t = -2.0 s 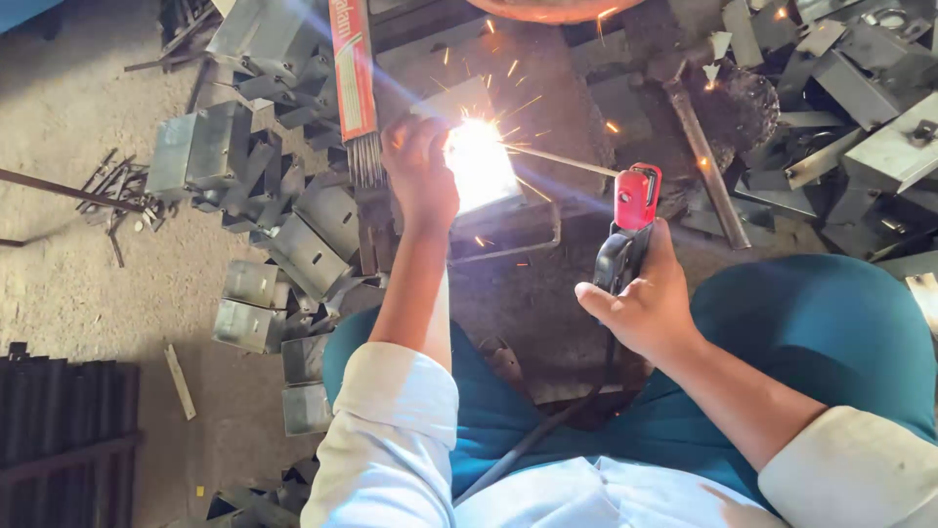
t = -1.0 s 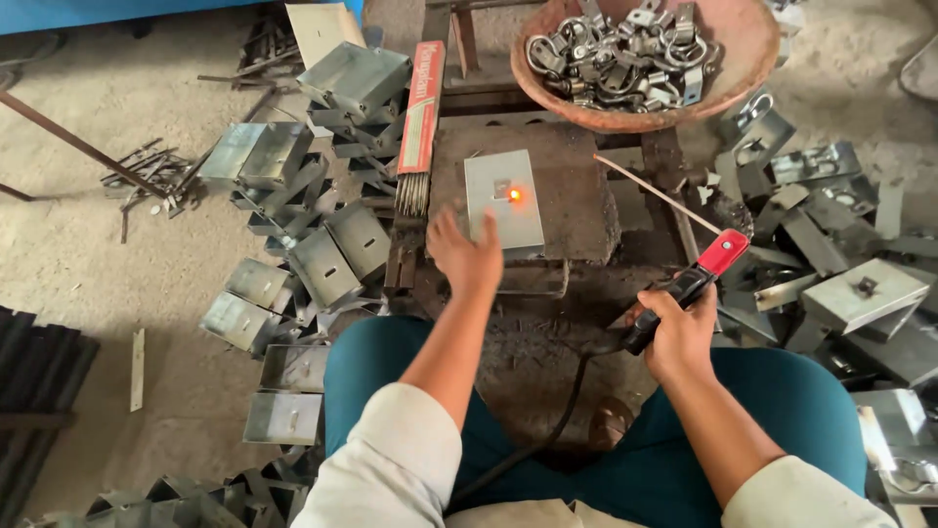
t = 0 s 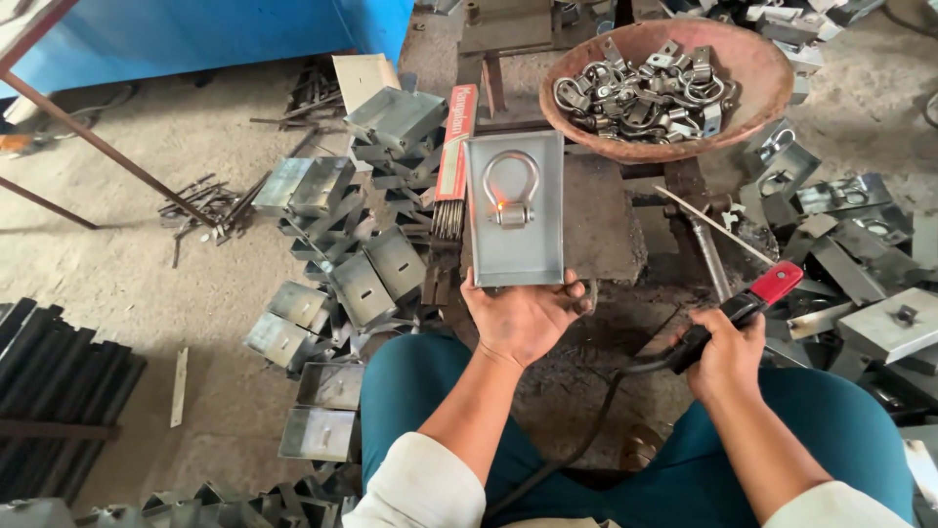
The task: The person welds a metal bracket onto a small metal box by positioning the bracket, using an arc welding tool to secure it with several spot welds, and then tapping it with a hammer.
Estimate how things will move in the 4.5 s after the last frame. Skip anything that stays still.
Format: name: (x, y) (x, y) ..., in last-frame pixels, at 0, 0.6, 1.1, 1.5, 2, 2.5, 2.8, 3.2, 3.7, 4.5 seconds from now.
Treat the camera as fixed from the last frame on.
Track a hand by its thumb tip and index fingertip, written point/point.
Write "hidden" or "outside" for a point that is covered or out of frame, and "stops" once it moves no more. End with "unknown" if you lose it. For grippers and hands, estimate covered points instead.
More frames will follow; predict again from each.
red and black electrode holder with welding rod: (746, 305) (711, 313) (684, 315) stops
small metal box with attached ring bracket: (516, 208) (543, 242) (549, 243) (555, 242) (559, 239) stops
left hand: (469, 260)/(555, 251) (501, 280)/(498, 207) (498, 284)/(487, 216) (506, 284)/(495, 216) (510, 282)/(500, 212) stops
right hand: (698, 314)/(729, 304) (671, 327)/(698, 301) (649, 336)/(677, 310) (649, 335)/(673, 312) (652, 333)/(674, 312) (653, 332)/(675, 310) (656, 331)/(679, 308) (654, 333)/(681, 306) (651, 336)/(677, 311) (652, 335)/(674, 309)

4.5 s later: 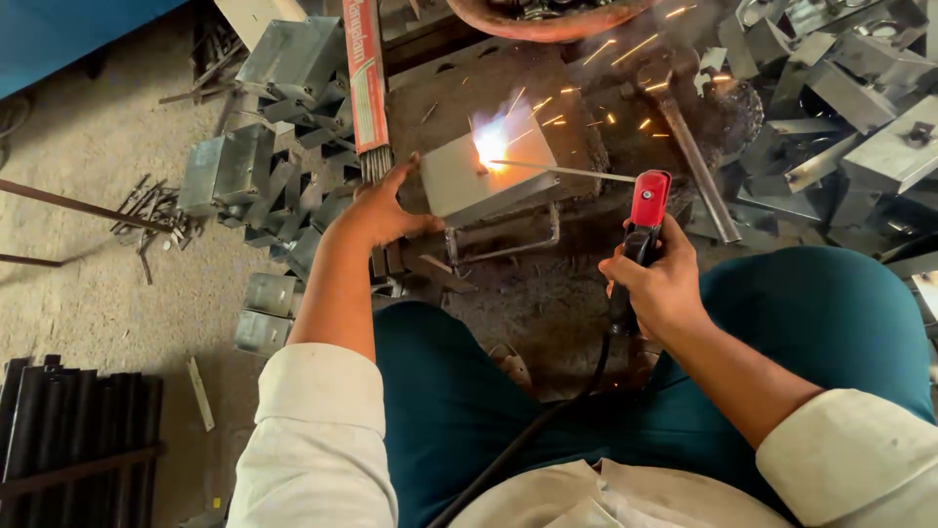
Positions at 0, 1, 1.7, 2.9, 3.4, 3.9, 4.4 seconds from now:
red and black electrode holder with welding rod: (642, 229) (636, 225) (523, 296) (527, 286) stops
small metal box with attached ring bracket: (490, 169) (452, 173) stops
left hand: (440, 232)/(410, 153) (570, 319)/(569, 292) (625, 344)/(636, 320) (635, 313)/(646, 292) (631, 312)/(642, 294) (626, 318)/(641, 299) (624, 322)/(642, 305)
right hand: (605, 263)/(626, 224) (610, 251)/(625, 214) (474, 340)/(470, 280) (466, 333)/(461, 273) stops

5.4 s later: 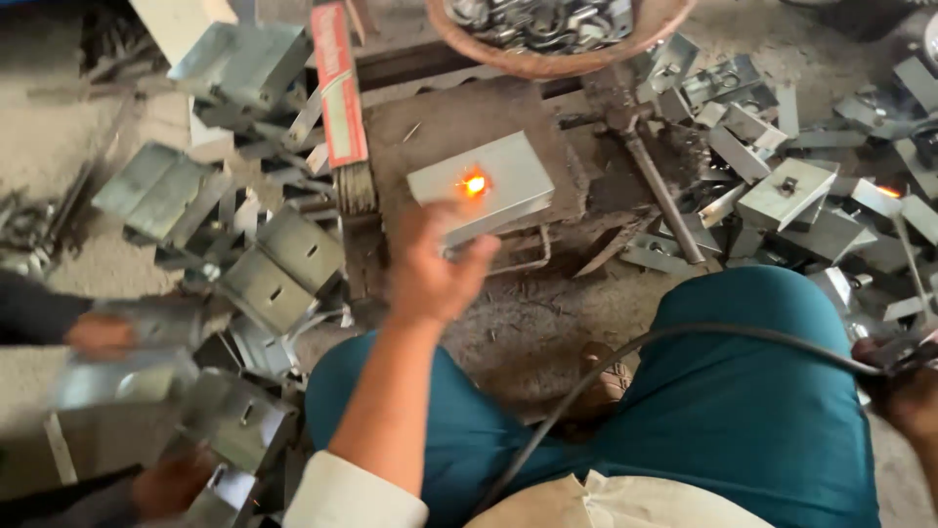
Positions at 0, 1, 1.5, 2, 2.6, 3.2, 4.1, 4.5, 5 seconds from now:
small metal box with attached ring bracket: (481, 188) (551, 233) hidden hidden hidden hidden hidden hidden hidden
small slotted metal box: hidden hidden hidden hidden outside outside (118, 471) (102, 484) (199, 295)
small slotted metal box: hidden hidden hidden hidden outside outside (158, 395) (139, 401) (246, 271)
left hand: (497, 250)/(473, 211) (535, 251)/(576, 195) (762, 323)/(781, 253) (565, 303)/(571, 271) (380, 299)/(388, 285) (286, 338)/(271, 322) (220, 463)/(165, 460) (211, 427)/(193, 429) (273, 335)/(252, 335)

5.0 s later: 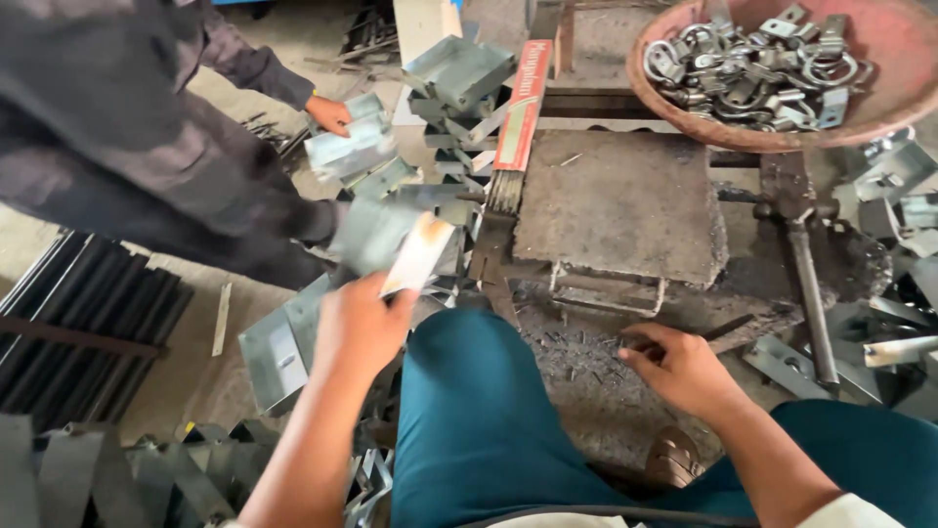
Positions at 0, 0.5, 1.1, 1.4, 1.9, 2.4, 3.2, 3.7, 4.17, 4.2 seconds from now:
small slotted metal box: (374, 242) (481, 206) (572, 255) (704, 268) (651, 302) (642, 302) (658, 325) (632, 295) stops
small slotted metal box: (410, 235) (529, 157) (545, 159) stops
metal ring bracket: hidden hidden hidden hidden hidden hidden hidden (825, 184) (700, 268) (692, 267)
left hand: (411, 292)/(395, 287) (560, 200)/(556, 193) (520, 217)/(520, 183) (659, 313)/(692, 282) (561, 266)/(583, 269) (708, 184)/(711, 180) (760, 114)/(720, 96) (843, 239)/(829, 197) (723, 290)/(694, 256) (713, 269)/(684, 246)
right hand: (623, 355)/(630, 331) (639, 359)/(642, 335) (682, 336)/(688, 317) (733, 296)/(738, 285) (735, 300)/(742, 292) (660, 337)/(681, 351) (677, 334)/(682, 345) (788, 295)/(753, 296) (722, 320)/(701, 307) (719, 321)/(703, 305)

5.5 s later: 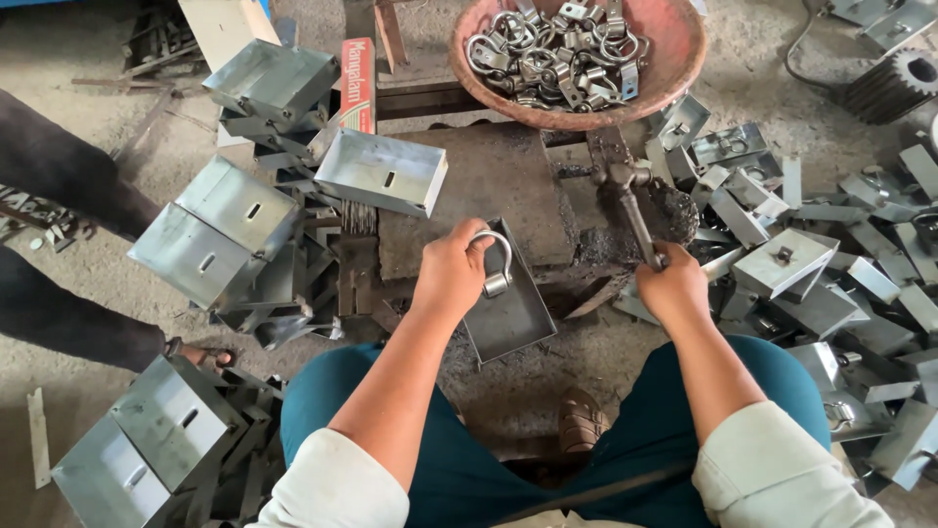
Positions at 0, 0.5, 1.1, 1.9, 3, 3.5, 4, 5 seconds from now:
red and black electrode holder with welding rod: hidden hidden hidden hidden hidden hidden (807, 300) (611, 295)
small slotted metal box: (503, 298) (503, 298) (503, 298) (506, 213) (494, 210) stops
metal ring bracket: (494, 264) (487, 259) (495, 271) (508, 207) (494, 200) stops
metal-handled hammer: (635, 217) (750, 197) (611, 249) (663, 243) (656, 253) stops
left hand: (484, 239)/(484, 228) (473, 233)/(466, 226) (481, 240)/(474, 234) (514, 209)/(511, 183) (485, 198)/(483, 189) stops
right hand: (642, 266)/(657, 242) (697, 302)/(706, 262) (639, 313)/(655, 284) (660, 296)/(675, 268) (836, 480)/(850, 487) unknown

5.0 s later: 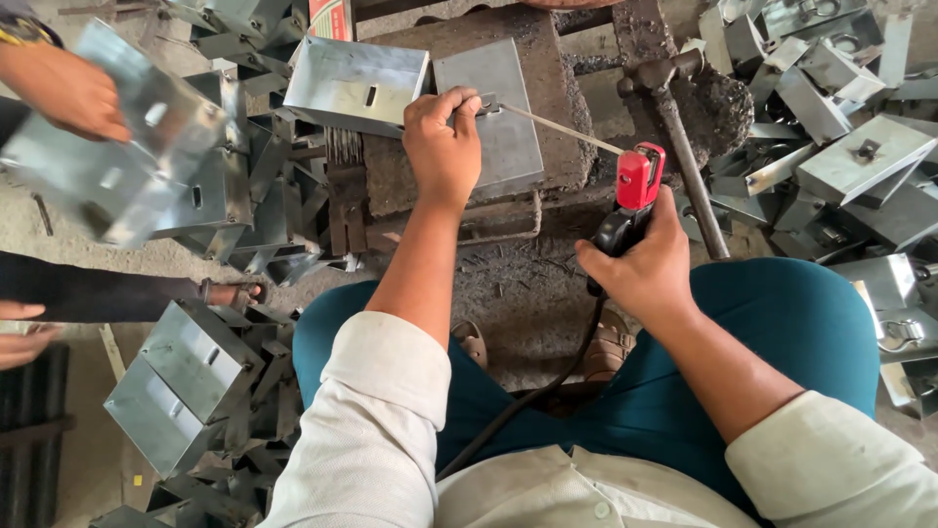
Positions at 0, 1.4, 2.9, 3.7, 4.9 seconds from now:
red and black electrode holder with welding rod: (629, 211) (625, 216) (629, 213) (807, 209) (699, 215)
small slotted metal box: (488, 117) (493, 121) (491, 121) (512, 138) (512, 138)
metal ring bracket: (488, 106) hidden (490, 111) (512, 130) (512, 130)
left hand: (475, 101)/(471, 94) (473, 104)/(469, 93) (475, 108)/(470, 100) (391, 325)/(369, 302) (511, 155)/(498, 138)
right hand: (582, 244)/(628, 203) (581, 248)/(625, 211) (582, 245)/(628, 204) (733, 212)/(794, 192) (640, 232)/(685, 192)

